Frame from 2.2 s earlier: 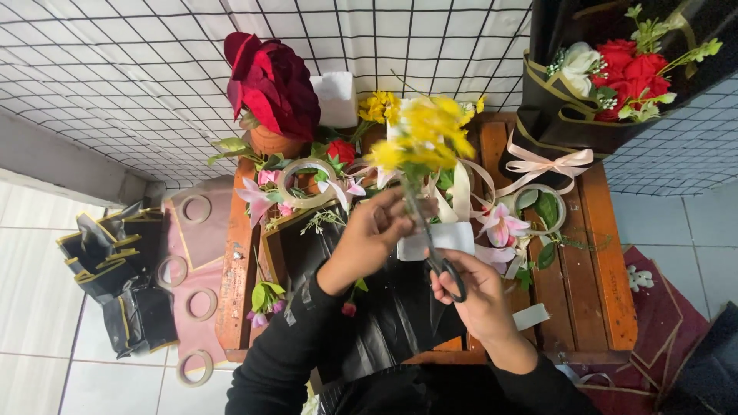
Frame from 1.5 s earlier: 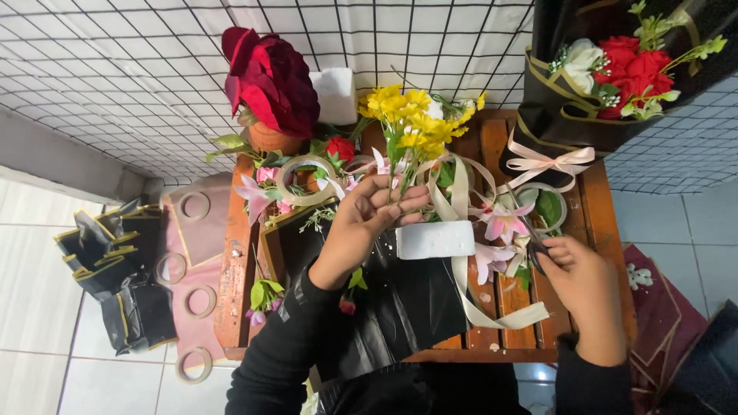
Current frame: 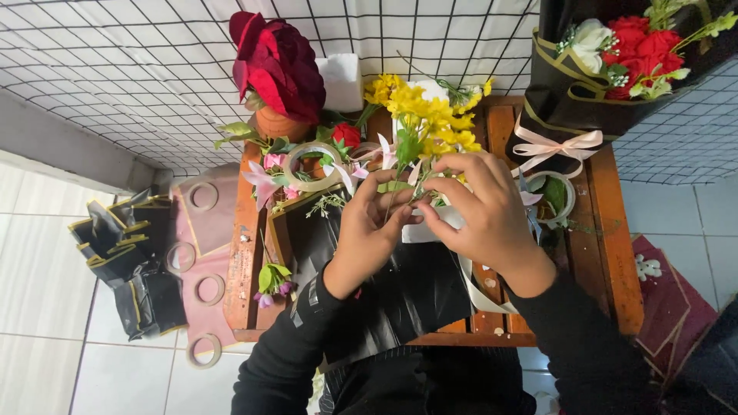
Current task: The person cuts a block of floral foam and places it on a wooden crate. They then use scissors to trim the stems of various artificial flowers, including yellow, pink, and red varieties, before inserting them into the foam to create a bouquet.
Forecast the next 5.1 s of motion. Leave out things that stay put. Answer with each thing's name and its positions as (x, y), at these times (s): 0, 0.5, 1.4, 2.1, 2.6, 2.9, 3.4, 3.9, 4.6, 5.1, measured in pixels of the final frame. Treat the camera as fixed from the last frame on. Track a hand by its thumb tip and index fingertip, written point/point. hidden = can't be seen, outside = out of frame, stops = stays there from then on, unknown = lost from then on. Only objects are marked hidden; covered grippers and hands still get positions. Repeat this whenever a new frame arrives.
bouquet of artificial flowers: (427, 136) (420, 133) (437, 157) (480, 220) (544, 236) (546, 237) (554, 237) (548, 232) (437, 217) (327, 171)
left hand: (406, 208)/(402, 173) (409, 213)/(399, 173) (402, 213)/(397, 183) (442, 256)/(448, 239) (510, 270)/(516, 262) (512, 270)/(518, 265) (520, 271)/(529, 265) (506, 274)/(517, 258) (422, 257)/(425, 269) (340, 218)/(349, 218)
right hand: (426, 197)/(426, 185) (429, 194)/(427, 192) (508, 184)/(504, 183) (604, 260)/(601, 252) (647, 262)/(647, 261) (650, 285)/(646, 290) (631, 320)/(636, 294) (527, 266)/(512, 260) (408, 242)/(414, 242) (391, 140)/(388, 125)

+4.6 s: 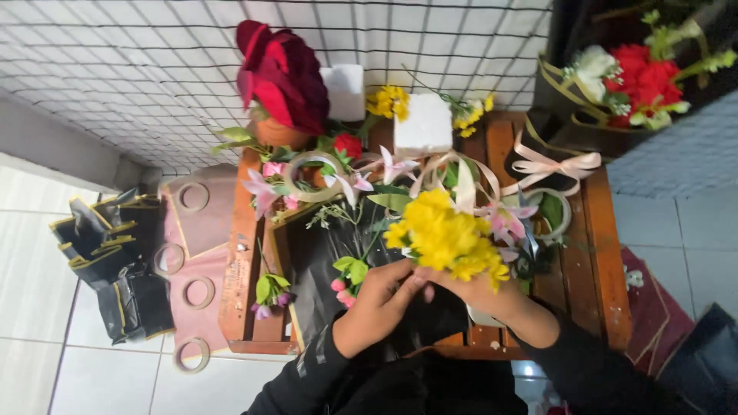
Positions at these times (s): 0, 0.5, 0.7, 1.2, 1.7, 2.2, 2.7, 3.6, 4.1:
bouquet of artificial flowers: (444, 236) (333, 184) (325, 182) (305, 176) (311, 167) (333, 154) (348, 146) (354, 142) (363, 134)
yellow flower sprig: (389, 104) (389, 104) (374, 106) (393, 84) (447, 83) (378, 119) hidden hidden hidden
yellow and white flower sprig: (470, 113) (470, 113) (470, 113) (470, 113) (470, 113) (470, 113) (470, 113) (465, 101) (460, 91)
left hand: (430, 276)/(432, 288) (345, 232)/(354, 232) (336, 227)/(346, 228) (322, 221)/(332, 224) (332, 213)/(344, 215) (348, 211)/(362, 205) (342, 213)/(352, 212) (353, 220)/(367, 204) (375, 207)/(386, 195)
right hand: (415, 260)/(420, 259) (397, 154)/(394, 139) (383, 123)/(375, 105) (388, 96)/(383, 90) (450, 90)/(434, 95) (386, 137)/(366, 144) (416, 105)/(398, 91) (453, 87)/(448, 83) (434, 200)/(421, 191)

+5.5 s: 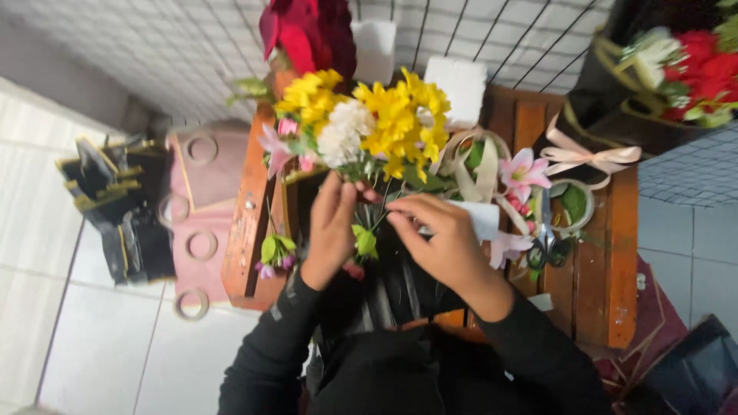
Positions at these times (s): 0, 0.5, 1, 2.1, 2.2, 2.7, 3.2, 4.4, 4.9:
bouquet of artificial flowers: (363, 127) (276, 156) (214, 157) (189, 173) (192, 173) (200, 168) (233, 156) (295, 138) (337, 137)
pink rosebud sprig with leaves: (359, 254) (350, 254) (339, 251) (398, 131) stops
black wrapping sheet with gold edge: (386, 282) (386, 282) (386, 282) (323, 271) (334, 269) (347, 271) (351, 267) (378, 270) (378, 270)
pink lily stem: (524, 173) (524, 173) (524, 173) (524, 173) (524, 173) (524, 173) (524, 173) (551, 120) (396, 158)
left hand: (350, 183)/(365, 188) (278, 209)/(292, 213) (238, 217)/(237, 190) (215, 226)/(223, 210) (217, 227)/(221, 207) (224, 221)/(231, 201) (256, 211)/(261, 196) (304, 200)/(305, 191) (344, 198)/(351, 204)
right hand: (393, 213)/(386, 208) (385, 251)/(360, 226) (366, 232)/(357, 233) (297, 190)/(261, 175) (308, 203)/(296, 196) (341, 226)/(339, 230) (366, 240)/(363, 227) (566, 134)/(560, 134) (413, 161)/(406, 158)

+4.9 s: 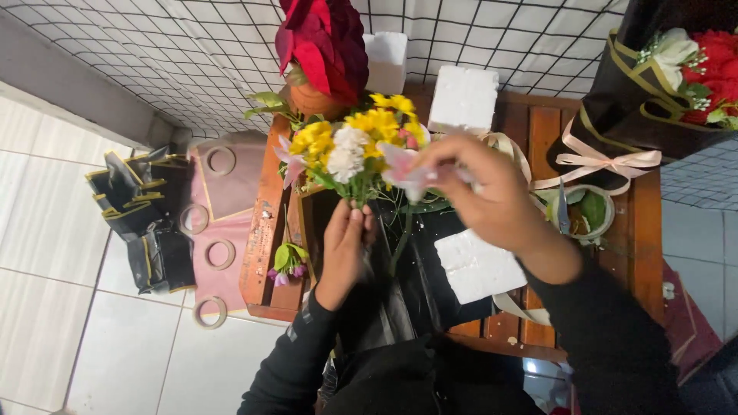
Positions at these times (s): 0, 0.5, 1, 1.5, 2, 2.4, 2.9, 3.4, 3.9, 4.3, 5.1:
bouquet of artificial flowers: (352, 150) (356, 155) (339, 153) (339, 152) (342, 149) (354, 152) (359, 155) (269, 154) (265, 157) (304, 156) (323, 163)
pink lily stem: (409, 171) (367, 157) hidden hidden hidden hidden hidden hidden hidden hidden hidden
pink lily stem with long leaf: (433, 144) (433, 146) (433, 147) (468, 96) (459, 130) (407, 141) (397, 146) hidden hidden hidden hidden
pink lily stem: (385, 161) (385, 161) (385, 161) (385, 161) (385, 161) (385, 161) (385, 161) (385, 161) (386, 165) (387, 171) (357, 163)
left hand: (358, 209)/(366, 215) (360, 212)/(372, 217) (343, 213)/(352, 216) (358, 215)/(353, 217) (362, 213)/(365, 215) (374, 217)/(379, 217) (370, 215)/(377, 220) (293, 212)/(304, 215) (290, 217)/(297, 220) (327, 215)/(336, 215) (306, 226)/(357, 222)
right hand: (427, 174)/(419, 171) (385, 167)/(374, 160) (432, 155)/(428, 142) (509, 92)/(488, 93) (511, 128)/(479, 142) (435, 145)/(414, 146) (406, 157)/(399, 152) (435, 139)/(426, 135) (397, 172)/(396, 170) (393, 177)/(393, 179) (369, 178)/(360, 171)

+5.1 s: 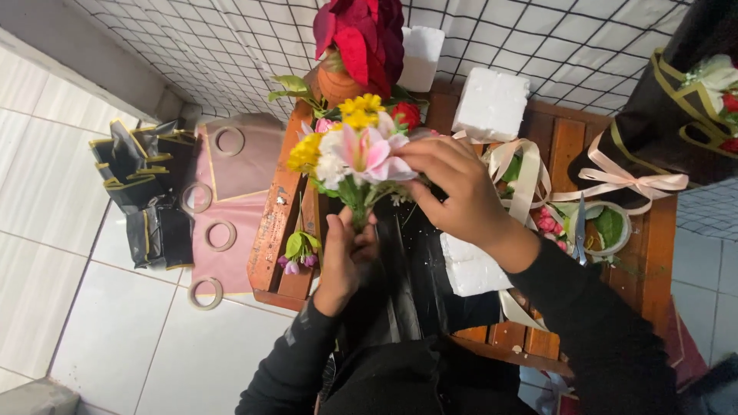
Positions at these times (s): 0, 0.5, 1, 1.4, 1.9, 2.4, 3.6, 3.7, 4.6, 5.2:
bouquet of artificial flowers: (352, 152) (239, 151) (189, 173) (211, 168) (217, 161) (285, 158) (177, 170) (183, 170) (219, 158) (215, 158)
pink lily stem: (310, 151) (310, 151) (293, 146) (299, 149) (309, 81) (319, 146) hidden hidden hidden hidden
purple bud sprig with leaves: (300, 252) (300, 252) (300, 252) (300, 252) (300, 252) (300, 252) (305, 205) (345, 161) (348, 169) (312, 156)
left hand: (326, 215)/(375, 215) (257, 218)/(272, 219) (224, 228)/(238, 230) (241, 220)/(256, 222) (255, 212)/(267, 224) (315, 214)/(326, 220) (225, 215)/(236, 225) (229, 213)/(240, 222) (261, 205)/(268, 216) (257, 206)/(267, 217)
right hand: (401, 171)/(394, 163) (384, 148)/(380, 146) (333, 183)/(293, 139) (333, 170)/(309, 154) (337, 108)/(341, 105) (334, 167)/(340, 165) (332, 202)/(311, 188) (366, 166)/(349, 155) (376, 169)/(370, 161) (335, 169)/(342, 161)

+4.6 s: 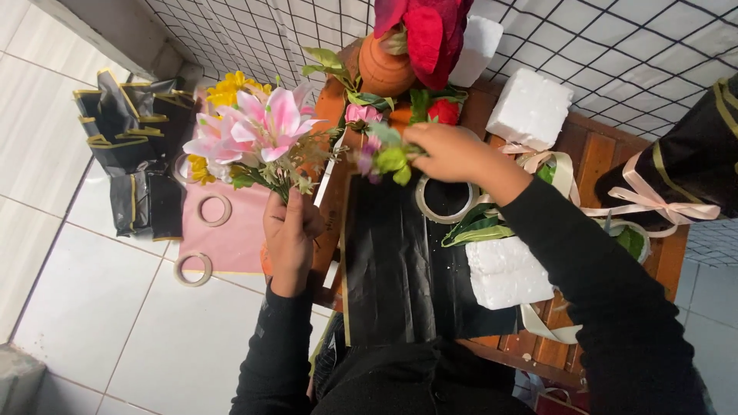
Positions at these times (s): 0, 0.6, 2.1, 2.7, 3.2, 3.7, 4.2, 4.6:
bouquet of artificial flowers: (254, 133) (251, 132) (257, 122) (239, 130) (272, 131) (354, 143) (370, 146) (366, 143)
purple bud sprig with leaves: (383, 159) (342, 141) (415, 156) (415, 156) hidden hidden hidden hidden
pink-red rosebud cluster: (574, 243) (574, 243) (574, 243) (574, 243) (574, 243) (574, 243) (574, 243) (576, 262)
left hand: (293, 189)/(299, 202) (290, 190)/(299, 203) (288, 174)/(291, 197) (281, 184)/(287, 209) (313, 188)/(319, 203) (373, 204)/(379, 219) (384, 206)/(392, 220) (381, 204)/(389, 217)
right hand: (415, 163)/(408, 155) (366, 157)/(374, 149) (362, 101)/(353, 126) (363, 116)/(350, 117) (345, 132)/(337, 138) (596, 260)/(582, 255) (607, 240)/(609, 228) (599, 269)/(595, 239)

